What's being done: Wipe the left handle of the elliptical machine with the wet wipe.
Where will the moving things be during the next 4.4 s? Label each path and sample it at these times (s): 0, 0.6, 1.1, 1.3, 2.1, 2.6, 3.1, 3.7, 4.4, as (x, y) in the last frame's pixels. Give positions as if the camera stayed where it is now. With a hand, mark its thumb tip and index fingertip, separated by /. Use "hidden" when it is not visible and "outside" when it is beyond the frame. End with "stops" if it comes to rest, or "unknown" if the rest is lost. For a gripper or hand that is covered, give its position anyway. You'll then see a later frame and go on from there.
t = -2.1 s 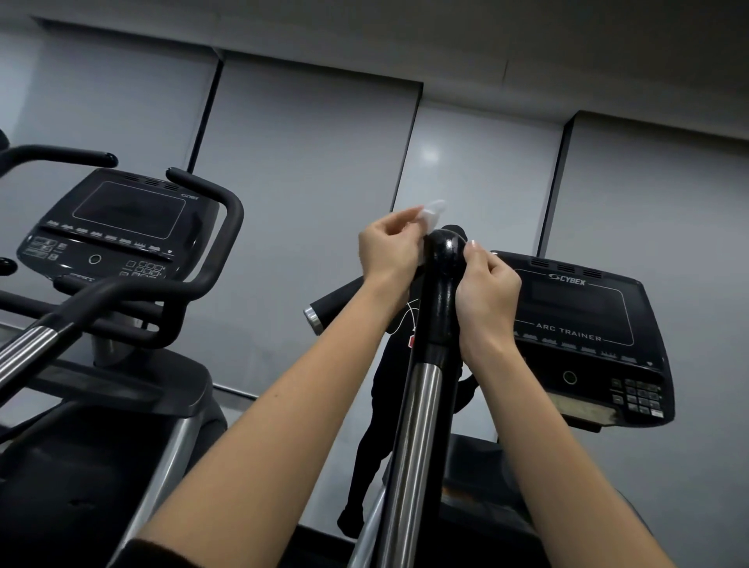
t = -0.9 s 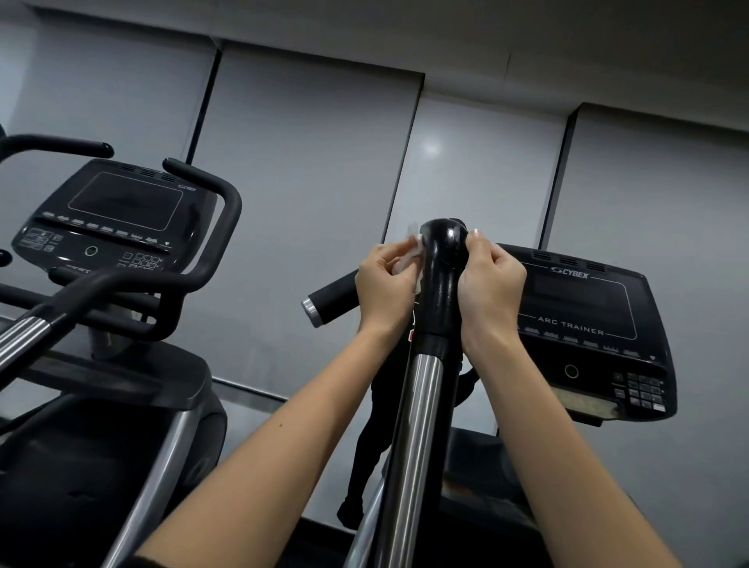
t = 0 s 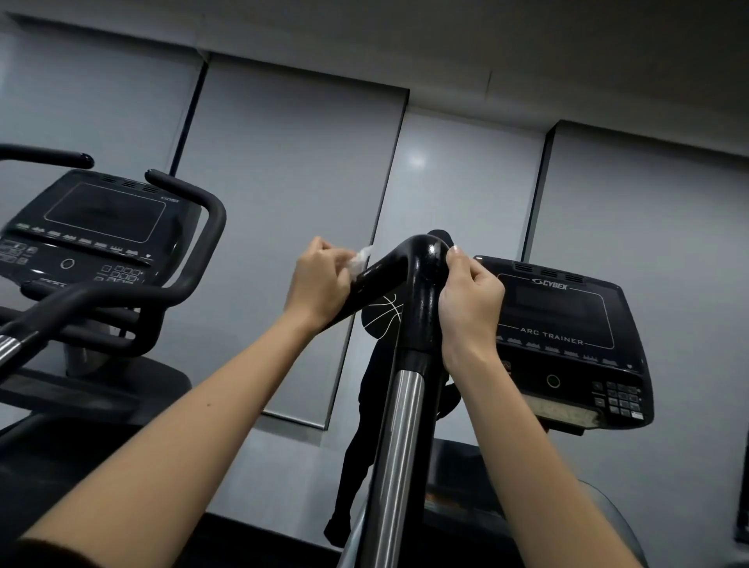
white wet wipe: (359, 261) (372, 297) (386, 277) (377, 292) (376, 260) (315, 293) (355, 277) (338, 336) (362, 309)
left hand: (353, 255)/(355, 250) (326, 329)/(350, 321) (354, 302)/(377, 287) (318, 323)/(351, 312) (354, 269)/(369, 272) (311, 297)/(322, 306) (340, 274)/(353, 270) (313, 337)/(331, 337) (323, 309)/(338, 321)

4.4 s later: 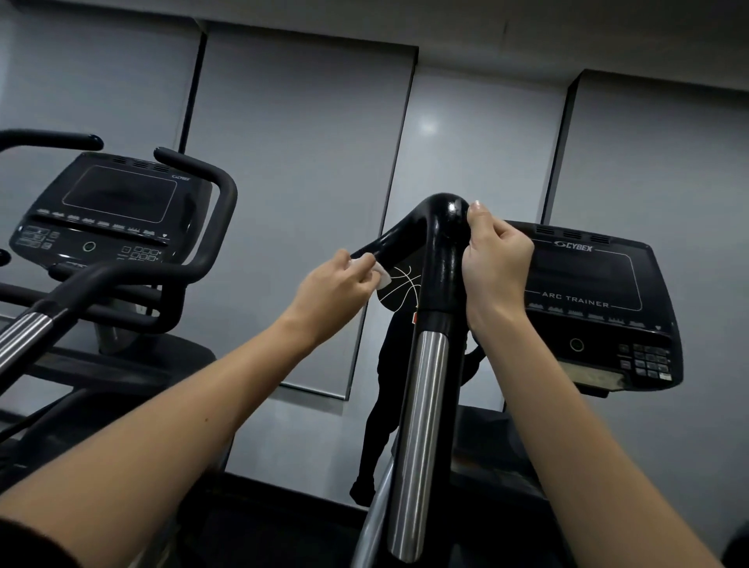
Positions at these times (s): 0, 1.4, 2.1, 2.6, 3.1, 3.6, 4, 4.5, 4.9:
white wet wipe: (379, 275) (332, 282) (323, 263) (306, 292) (333, 261) (318, 321) (338, 287) (338, 265) (343, 267)
left hand: (340, 276)/(356, 289) (295, 297)/(332, 283) (306, 279)/(323, 270) (307, 301)/(320, 282) (322, 262)/(331, 255) (292, 354)/(317, 329) (324, 294)/(342, 291) (327, 266)/(343, 260) (318, 289)/(327, 287)
right hand: (475, 203)/(489, 246) (476, 200)/(483, 243) (475, 202)/(489, 245) (475, 201)/(493, 246) (475, 202)/(492, 246) (474, 200)/(487, 243) (474, 203)/(490, 249) (476, 202)/(485, 245) (474, 202)/(469, 240)

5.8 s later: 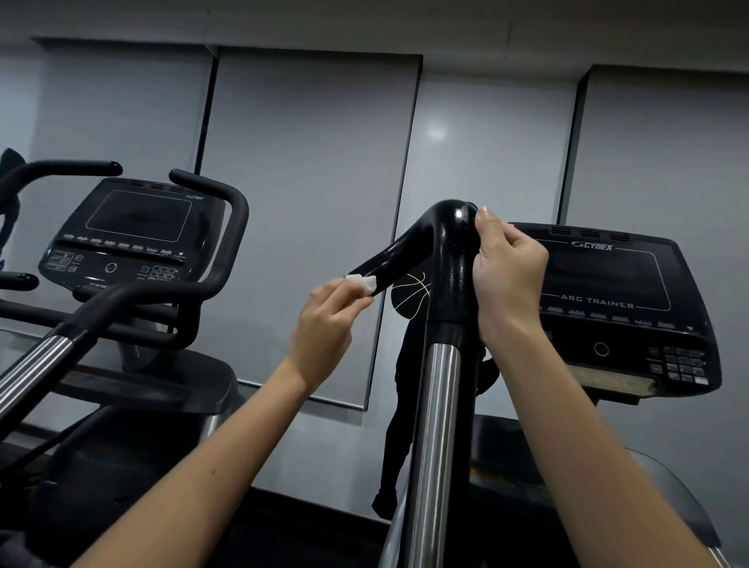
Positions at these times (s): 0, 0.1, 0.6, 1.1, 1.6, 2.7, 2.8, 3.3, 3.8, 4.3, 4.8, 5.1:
white wet wipe: (363, 283) (363, 292) (375, 292) (380, 268) (384, 246) (409, 232) (415, 245) (394, 266) (401, 222) (367, 263) (386, 275) (361, 309)
left hand: (352, 297)/(368, 296) (352, 299)/(364, 308) (348, 305)/(374, 306) (368, 313)/(384, 315) (367, 242)/(377, 245) (399, 243)/(406, 237) (404, 257)/(415, 255) (388, 294)/(401, 287) (408, 220)/(405, 232) (363, 278)/(370, 287) (376, 259)/(377, 261) (337, 301)/(354, 306)
right hand: (483, 207)/(472, 237) (483, 206)/(469, 232) (482, 204)/(461, 234) (483, 205)/(467, 235) (483, 205)/(487, 250) (484, 204)/(477, 243) (485, 204)/(485, 249) (484, 205)/(485, 249) (484, 207)/(467, 239) (483, 208)/(479, 245) (486, 205)/(486, 250) (484, 207)/(473, 242)

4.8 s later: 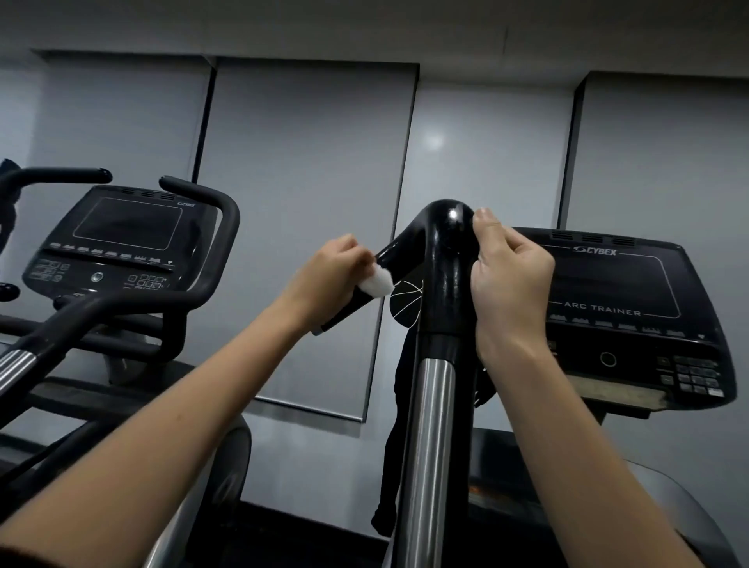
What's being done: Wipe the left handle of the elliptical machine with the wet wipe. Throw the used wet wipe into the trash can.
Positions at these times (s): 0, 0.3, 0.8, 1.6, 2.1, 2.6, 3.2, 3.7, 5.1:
white wet wipe: (377, 282) (350, 319) (317, 278) (335, 288) (381, 278) (414, 255) (409, 274) (597, 408) hidden
left hand: (365, 265)/(367, 267) (324, 311)/(341, 316) (311, 298)/(318, 291) (327, 276)/(334, 276) (361, 288)/(379, 277) (412, 250)/(419, 249) (412, 250)/(432, 238) (591, 383)/(629, 357) unknown
right hand: (481, 204)/(482, 253) (479, 207)/(467, 245) (482, 205)/(487, 255) (478, 206)/(466, 254) (481, 208)/(468, 256) (481, 208)/(472, 244) (492, 216)/(462, 225) (620, 405)/(581, 363) unknown

